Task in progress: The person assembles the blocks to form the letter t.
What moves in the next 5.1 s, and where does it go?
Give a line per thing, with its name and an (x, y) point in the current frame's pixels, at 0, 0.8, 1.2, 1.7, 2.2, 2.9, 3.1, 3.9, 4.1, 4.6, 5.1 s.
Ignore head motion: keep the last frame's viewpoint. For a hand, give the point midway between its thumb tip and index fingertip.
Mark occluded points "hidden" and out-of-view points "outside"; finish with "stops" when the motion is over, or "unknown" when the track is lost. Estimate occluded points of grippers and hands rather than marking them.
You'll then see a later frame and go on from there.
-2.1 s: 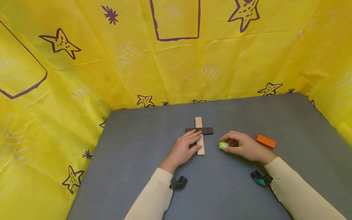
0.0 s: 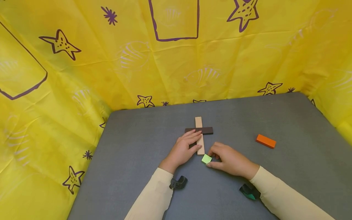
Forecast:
right hand: (207, 164) (207, 164) (207, 163) (207, 164) (206, 163) (206, 156) (209, 147) (227, 134) (235, 137) (253, 141) (279, 135)

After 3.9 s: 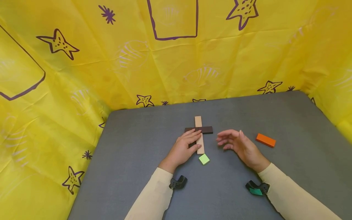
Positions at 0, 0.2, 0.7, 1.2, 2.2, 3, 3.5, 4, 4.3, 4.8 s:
orange rectangular block: (266, 140) (266, 140) (266, 140) (266, 140) (266, 140) (266, 140) (266, 140) (264, 141) (262, 142) (255, 145)
right hand: (227, 134) (235, 136) (253, 140) (279, 134) (270, 136) (266, 140) (266, 141) (264, 142) (262, 143) (254, 146)

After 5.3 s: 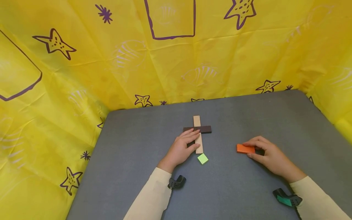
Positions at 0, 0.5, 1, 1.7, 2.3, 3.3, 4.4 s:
orange rectangular block: (246, 149) (236, 154) (222, 156) (218, 161) stops
right hand: (244, 151) (234, 156) (219, 158) (214, 164) stops

